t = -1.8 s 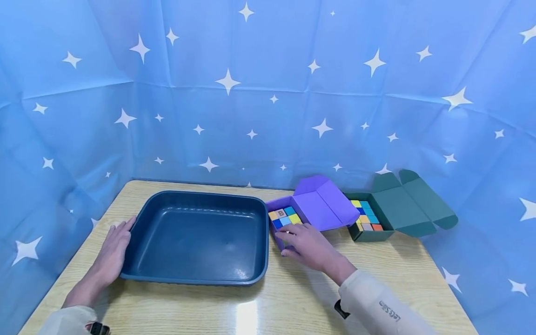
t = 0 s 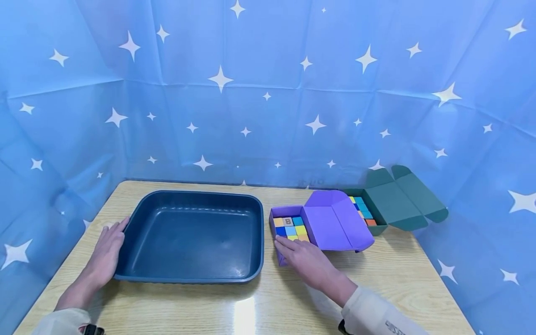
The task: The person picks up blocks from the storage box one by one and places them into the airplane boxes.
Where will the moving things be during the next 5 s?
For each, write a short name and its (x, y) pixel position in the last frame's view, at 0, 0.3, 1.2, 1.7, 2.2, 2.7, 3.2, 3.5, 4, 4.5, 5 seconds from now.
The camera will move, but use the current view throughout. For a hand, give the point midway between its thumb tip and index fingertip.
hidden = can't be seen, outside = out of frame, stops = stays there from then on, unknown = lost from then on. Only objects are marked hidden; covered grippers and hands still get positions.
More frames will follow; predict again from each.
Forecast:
purple cardboard box with blocks: (308, 229) (315, 237) (336, 256) (354, 260) (367, 262) (375, 266) (383, 264) (387, 266) (392, 268) (387, 256) (379, 253)
right hand: (286, 253) (287, 261) (306, 282) (325, 287) (345, 293) (353, 296) (366, 293) (368, 296) (371, 296) (365, 281) (361, 276)

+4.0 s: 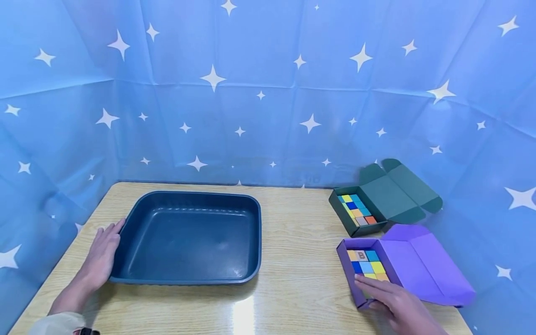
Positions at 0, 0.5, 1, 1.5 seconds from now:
purple cardboard box with blocks: (388, 267) (383, 255) (374, 252) hidden
right hand: (366, 295) (361, 280) (356, 275) unknown

